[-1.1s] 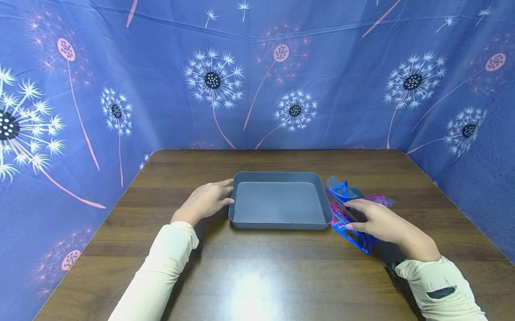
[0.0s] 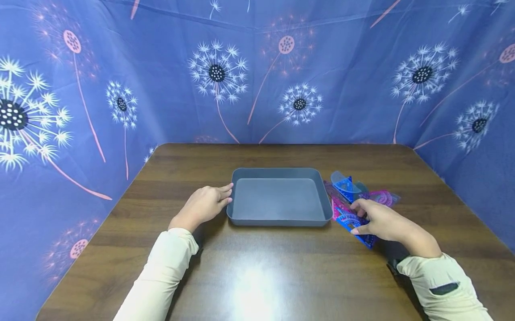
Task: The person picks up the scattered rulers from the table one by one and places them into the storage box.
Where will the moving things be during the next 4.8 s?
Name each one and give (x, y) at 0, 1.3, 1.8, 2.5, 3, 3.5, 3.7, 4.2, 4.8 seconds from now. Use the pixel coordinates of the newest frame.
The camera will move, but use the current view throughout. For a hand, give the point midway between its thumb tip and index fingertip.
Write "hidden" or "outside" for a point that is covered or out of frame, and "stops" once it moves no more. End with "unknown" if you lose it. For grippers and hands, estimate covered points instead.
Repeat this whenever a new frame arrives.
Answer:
blue protractor: (356, 228) (364, 226) (360, 210) (296, 189) (267, 199) (254, 207) (250, 210) stops
right hand: (358, 223) (365, 212) (369, 196) (305, 177) (275, 188) (259, 204) (253, 208) (249, 215) (256, 206)

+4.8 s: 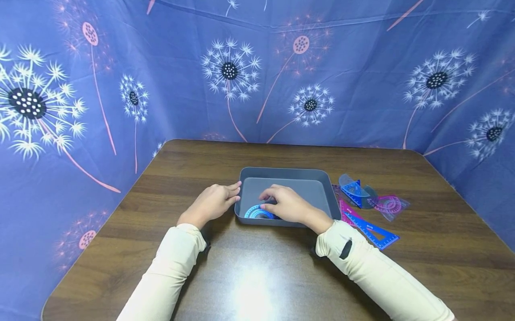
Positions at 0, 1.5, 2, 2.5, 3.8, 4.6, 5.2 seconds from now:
long blue set square: (373, 232) (373, 232) (378, 234) (378, 233) (378, 230) (384, 237) (380, 213)
right hand: (264, 205) (364, 210) (373, 222) (376, 226) (378, 228) (379, 226) (380, 206)

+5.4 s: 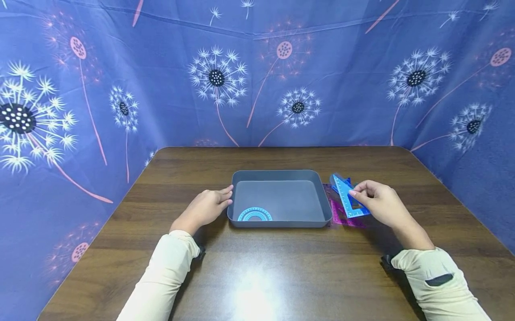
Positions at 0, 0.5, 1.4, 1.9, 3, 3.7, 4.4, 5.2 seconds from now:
long blue set square: (350, 199) (328, 193) (284, 211) (290, 214) (294, 216) (293, 217) (295, 217) (305, 213)
right hand: (360, 193) (332, 184) (288, 206) (293, 214) (303, 217) (303, 216) (297, 217) (329, 195)

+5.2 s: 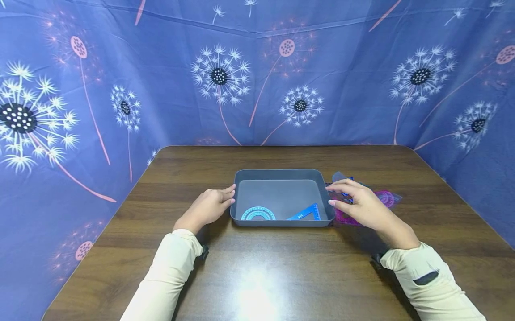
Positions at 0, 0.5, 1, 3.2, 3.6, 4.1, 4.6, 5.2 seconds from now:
pink set square: (345, 217) (345, 217) (344, 213) (353, 219) (353, 220) (352, 218) (348, 216) (353, 224)
right hand: (334, 196) (352, 202) (350, 215) (367, 220) (365, 228) (363, 225) (355, 222) (356, 225)

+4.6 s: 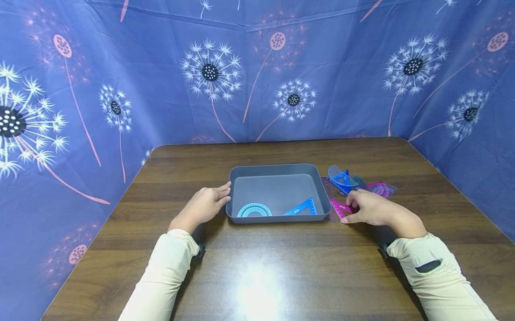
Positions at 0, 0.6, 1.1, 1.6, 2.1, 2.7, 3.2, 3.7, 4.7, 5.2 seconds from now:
pink set square: (342, 210) (348, 218) (349, 218) (350, 217) (351, 217) (350, 217) (352, 220) (358, 222) (317, 180) (292, 195)
right hand: (351, 216) (352, 218) (347, 218) (347, 217) (348, 216) (347, 215) (350, 215) (352, 203) (344, 172) (311, 186)

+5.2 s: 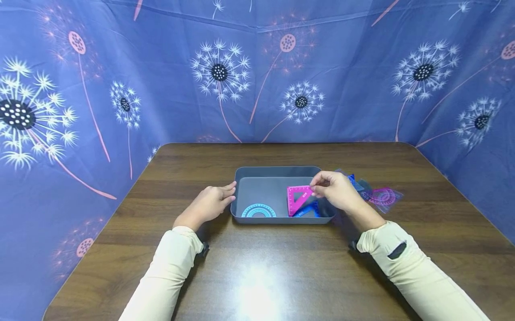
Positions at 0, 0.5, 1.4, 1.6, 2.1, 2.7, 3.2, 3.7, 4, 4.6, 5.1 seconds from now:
pink set square: (298, 197) (290, 204) (283, 207) stops
translucent purple ruler: (343, 198) (343, 198) (343, 198) (343, 198) (343, 198) (343, 198) (346, 208) (345, 211) (345, 213) (345, 213) (347, 220)
right hand: (318, 189) (306, 199) (300, 211) (300, 211) (313, 202) (343, 204) (341, 216) (345, 222) (348, 224) (344, 219) (352, 220)

